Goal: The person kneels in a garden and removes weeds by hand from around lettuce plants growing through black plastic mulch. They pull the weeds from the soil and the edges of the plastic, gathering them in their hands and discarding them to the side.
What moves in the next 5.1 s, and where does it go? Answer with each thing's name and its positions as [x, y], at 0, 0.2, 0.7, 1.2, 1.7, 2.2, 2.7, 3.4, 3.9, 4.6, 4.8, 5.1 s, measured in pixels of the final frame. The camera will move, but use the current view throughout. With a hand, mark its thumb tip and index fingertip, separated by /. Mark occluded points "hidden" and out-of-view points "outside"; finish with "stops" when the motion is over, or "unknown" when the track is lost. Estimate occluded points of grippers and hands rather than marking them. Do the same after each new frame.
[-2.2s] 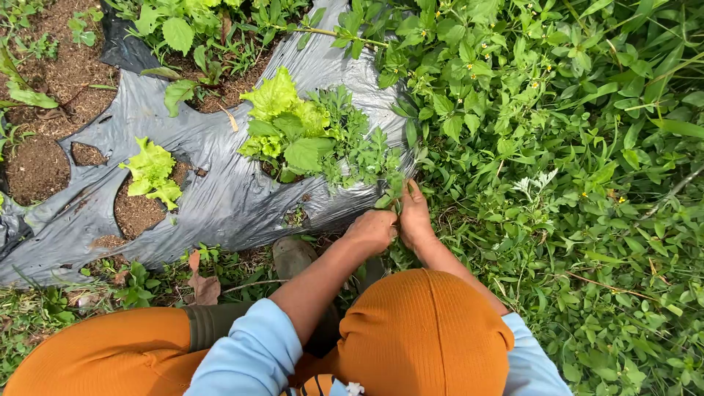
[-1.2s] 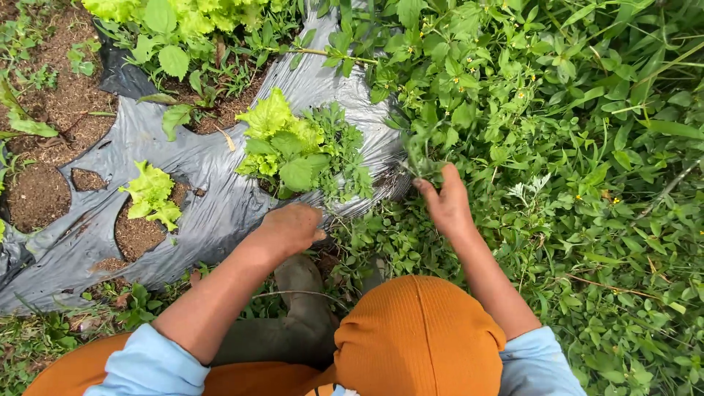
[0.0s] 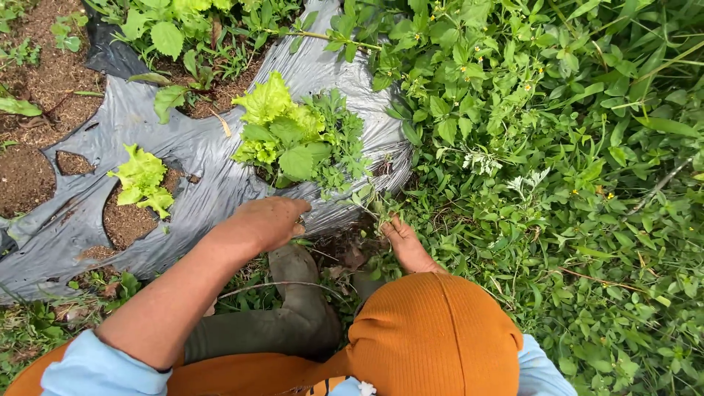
small pale weed sprig: [376, 209] [458, 211] hidden hidden hidden hidden hidden hidden hidden hidden hidden hidden
broad-leaved weed bunch: [445, 99] [445, 99] [452, 57] [451, 90] outside hidden hidden hidden hidden hidden hidden hidden
long-stemmed weed bunch: hidden hidden hidden hidden [407, 41] [441, 28] [653, 7] hidden hidden hidden hidden hidden
trailing leafy weed stem: [347, 41] [347, 41] [347, 41] [347, 41] [347, 41] [347, 41] [347, 41] [406, 56] outside hidden hidden hidden
left hand: [302, 227]/[305, 208] [313, 222]/[315, 207] [375, 225]/[373, 205] [244, 160]/[243, 141] [194, 168]/[204, 131] [341, 155]/[340, 136] [406, 144]/[417, 116] [390, 143]/[384, 93] [377, 128]/[385, 90] [384, 96]/[368, 49] [371, 76]/[351, 22] [377, 78]/[349, 12]
right hand: [383, 218]/[374, 221] [479, 230]/[468, 234] [437, 103]/[444, 91] [466, 134]/[468, 123] outside [416, 97]/[421, 83] [621, 43]/[606, 56] [423, 128]/[438, 132] [662, 111]/[658, 126] [541, 84]/[532, 75] [503, 57]/[496, 77] [468, 14]/[469, 25]

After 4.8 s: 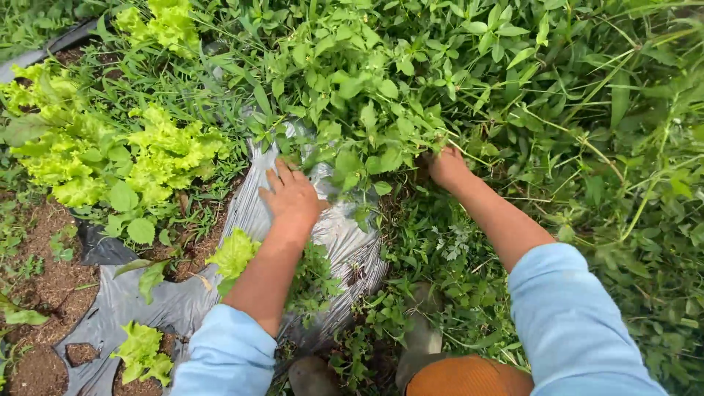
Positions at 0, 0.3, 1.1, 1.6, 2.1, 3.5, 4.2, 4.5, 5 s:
bushy leafy weed: [357, 99] [352, 96] [358, 93] [354, 89] [346, 95] [341, 37] [328, 101] [341, 107] [366, 151]
left hand: [321, 205]/[291, 169] [326, 206]/[288, 162] [326, 205]/[290, 164] [329, 199]/[289, 156] [328, 203]/[290, 161] [377, 110]/[388, 100] [337, 126]/[340, 134] [349, 126]/[342, 130] [411, 191]/[410, 199]
right hand: [433, 149]/[434, 165] [395, 115]/[399, 122] [401, 173]/[428, 128] [422, 138]/[428, 145] [384, 158]/[396, 145] [361, 96]/[367, 79] [388, 136]/[382, 136] [387, 130]/[389, 138] [358, 118]/[359, 133]

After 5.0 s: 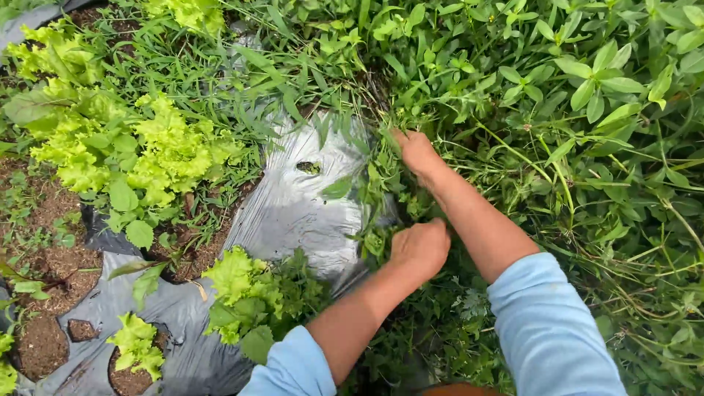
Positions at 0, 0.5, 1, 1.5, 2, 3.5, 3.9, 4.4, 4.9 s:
bushy leafy weed: [391, 209] [435, 307] [435, 307] hidden hidden hidden hidden hidden hidden
long-bladed grass weed: hidden hidden hidden hidden [387, 98] [424, 68] [418, 96] [414, 89] [402, 167]
left hand: [436, 237]/[434, 243] [469, 265]/[444, 214] [421, 254]/[418, 250] [339, 178]/[331, 172] [338, 183]/[336, 166] [343, 178]/[335, 151] [385, 129]/[384, 96] [384, 132]/[388, 123] [405, 114]/[408, 137]
right hand: [393, 131]/[391, 148] [518, 273]/[565, 226] [431, 234]/[436, 188] [373, 66]/[378, 68] [599, 133]/[601, 148] [410, 86]/[400, 103] [421, 69]/[413, 96] [424, 91]/[405, 112] [411, 156]/[397, 156]

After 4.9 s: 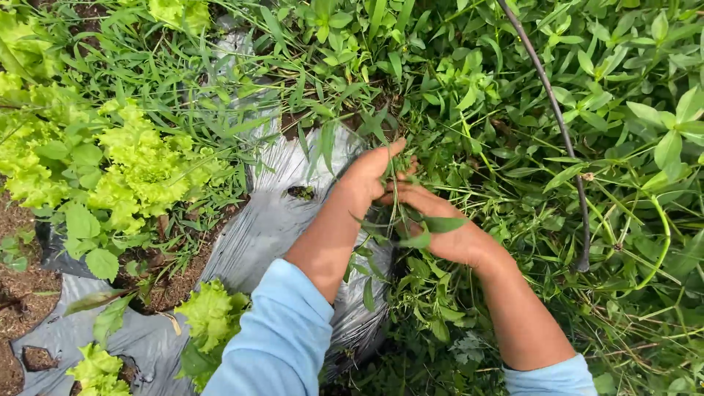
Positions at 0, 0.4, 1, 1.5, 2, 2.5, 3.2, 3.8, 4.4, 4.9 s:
dark thin hose: [559, 119] [559, 119] [559, 119] [592, 138] [386, 79] [426, 81] outside [500, 109] stops
long-bladed grass weed: [398, 192] [368, 171] [385, 209] [427, 215] hidden hidden hidden hidden hidden hidden
thin grass tuft: hidden hidden hidden hidden hidden [328, 89] [328, 89] [294, 57] [440, 121] hidden
left hand: [405, 132]/[406, 154] [415, 175]/[400, 162] [422, 203]/[411, 193] [474, 273]/[465, 233] [373, 206]/[370, 190] [458, 271]/[452, 273] [342, 206]/[330, 189] [326, 181]/[326, 160] [327, 183]/[325, 165] [324, 182]/[321, 164]
right hand: [410, 186]/[394, 181] [361, 147]/[386, 153] [379, 166]/[385, 170] [570, 236]/[619, 237] [369, 181]/[387, 193] [452, 213]/[447, 209] [528, 99]/[521, 72] [325, 80]/[315, 60] [431, 161]/[435, 163] [300, 66]/[312, 45]

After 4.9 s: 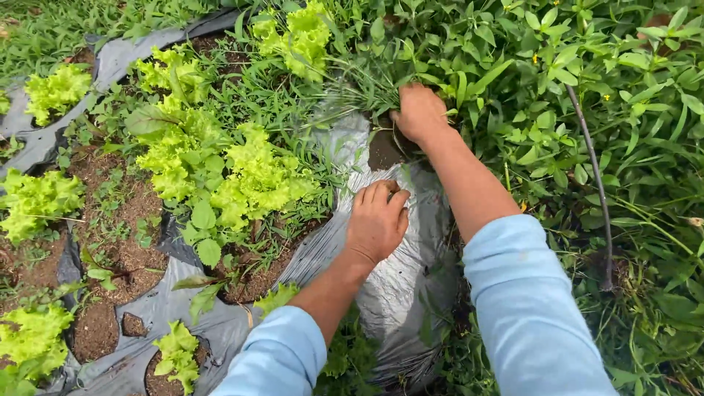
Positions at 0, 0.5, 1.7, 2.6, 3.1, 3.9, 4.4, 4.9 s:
grass clump with soil: [380, 88] [506, 105] [614, 216] stops
thick-stemmed leafy weed: hidden hidden [451, 51] [451, 51] [425, 39] [445, 34] [428, 42] [466, 39]
right hand: [394, 111]/[407, 94] [502, 142]/[497, 161] [488, 103]/[480, 110] [453, 146]/[484, 135] [425, 87]/[436, 53] [441, 71]/[447, 69] [430, 94]/[437, 76] [458, 65]/[459, 64]

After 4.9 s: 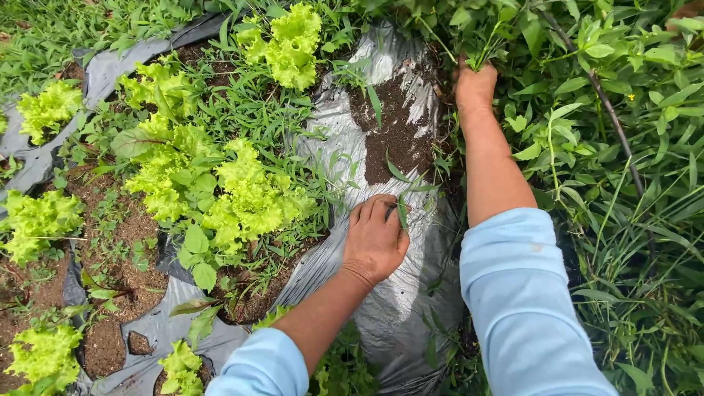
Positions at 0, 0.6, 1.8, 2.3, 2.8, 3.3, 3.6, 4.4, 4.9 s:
mixed weed and grass bunch: hidden hidden outside outside [565, 25] hidden hidden hidden hidden
small gray-green weed bunch: hidden hidden hidden hidden hidden [418, 146] [427, 146] [461, 161] [523, 182]
right hand: [462, 62]/[463, 61] [487, 86]/[481, 94] [437, 77]/[459, 50] outside [540, 64]/[541, 79] [438, 165]/[447, 138] [447, 169]/[454, 162] [484, 193]/[488, 176] [519, 222]/[524, 199]

